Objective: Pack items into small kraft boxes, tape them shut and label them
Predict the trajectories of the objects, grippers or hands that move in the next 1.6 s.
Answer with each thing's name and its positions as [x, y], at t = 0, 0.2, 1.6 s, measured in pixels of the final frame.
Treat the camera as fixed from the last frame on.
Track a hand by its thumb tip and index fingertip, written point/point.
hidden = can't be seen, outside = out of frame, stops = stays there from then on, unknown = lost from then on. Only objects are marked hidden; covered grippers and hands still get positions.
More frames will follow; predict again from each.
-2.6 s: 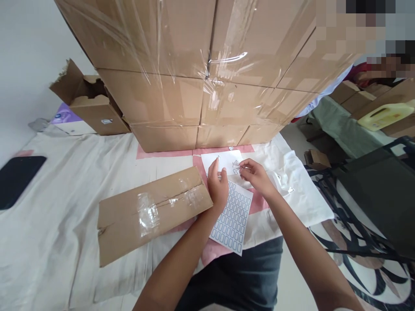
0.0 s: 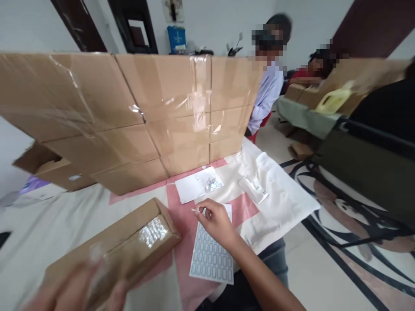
taped kraft box: [117, 252] hidden [126, 257]
small sticker label: [195, 210] [185, 213] [173, 228]
right hand: [197, 213]/[195, 211] [184, 216]/[186, 215] [177, 230]/[170, 233]

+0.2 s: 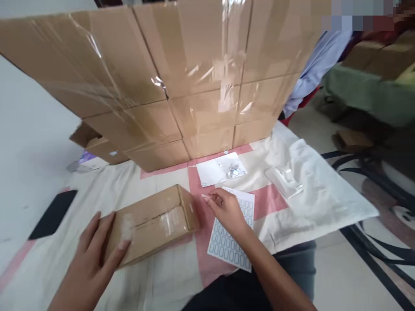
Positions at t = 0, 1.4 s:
small sticker label: [206, 197] [193, 210]
right hand: [205, 200]/[206, 198] [198, 212]/[191, 213]

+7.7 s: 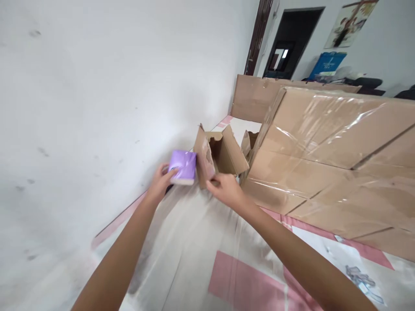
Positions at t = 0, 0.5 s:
kraft box with torn flaps: [219, 158] outside
purple tissue pack: [182, 166] outside
left hand: [179, 167]/[174, 166] outside/[201, 255]
right hand: [210, 181]/[212, 188] outside

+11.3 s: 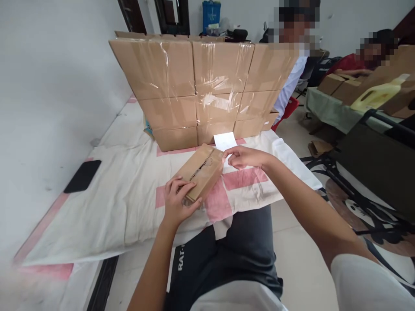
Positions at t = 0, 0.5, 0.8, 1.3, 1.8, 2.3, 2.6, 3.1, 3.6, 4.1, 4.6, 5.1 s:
kraft box with torn flaps: [200, 173] [201, 174] [201, 180] [201, 180] [200, 177] [200, 177] [200, 176] [199, 182] [200, 181] stops
strip of clear tape: [221, 155] [213, 149] [206, 160] [211, 143] [213, 148] stops
left hand: [198, 196]/[194, 186] [208, 199]/[202, 190] [199, 163]/[197, 157] [200, 134]/[198, 138] [213, 146]/[208, 151] [211, 147]/[209, 151] [211, 142]/[209, 147] [210, 146]/[209, 151] [211, 147]/[213, 142] [210, 144]/[211, 139] [211, 144]/[213, 141] [210, 146]/[211, 148]
right hand: [232, 166]/[224, 165] [223, 159]/[210, 153] [213, 161]/[212, 163] [223, 148]/[223, 153] [217, 154]/[215, 145] [217, 155]/[215, 145] [217, 156]/[215, 147] [208, 158]/[215, 153] [214, 153]/[214, 147] [210, 156]/[209, 148] [215, 149]/[210, 149] [217, 154]/[218, 148]

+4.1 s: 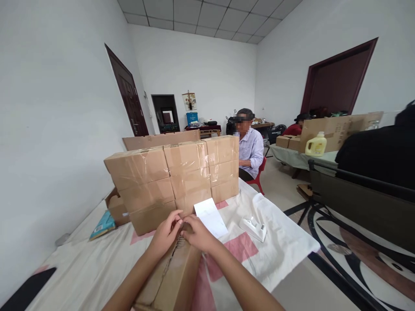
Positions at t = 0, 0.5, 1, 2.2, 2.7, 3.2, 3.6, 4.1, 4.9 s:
sheet of labels: [210, 218] [210, 218] [210, 218] [210, 218] [210, 218] [210, 218] [210, 218] [210, 218] [211, 257]
kraft box with torn flaps: [172, 273] [172, 274] [174, 273] [173, 275] [166, 274] [144, 284] [138, 297] [137, 289] [132, 294]
strip of clear tape: [184, 222] [185, 221] [187, 220] [183, 226] [182, 232] [179, 240] [177, 247] [174, 258] [173, 258]
left hand: [180, 221]/[182, 213] [180, 220]/[184, 215] [182, 222]/[184, 222] [179, 223]/[179, 226] [179, 232]/[180, 231] [183, 261]/[186, 236] [183, 284]/[191, 254] [162, 307]/[197, 266] [186, 295]/[195, 273]
right hand: [182, 233]/[180, 225] [186, 225]/[181, 226] [191, 228]/[191, 222] [188, 232]/[185, 226] [189, 241]/[189, 235] [202, 275]/[201, 259] [234, 244]/[231, 234] [228, 238]/[229, 227] [225, 284]/[214, 281]

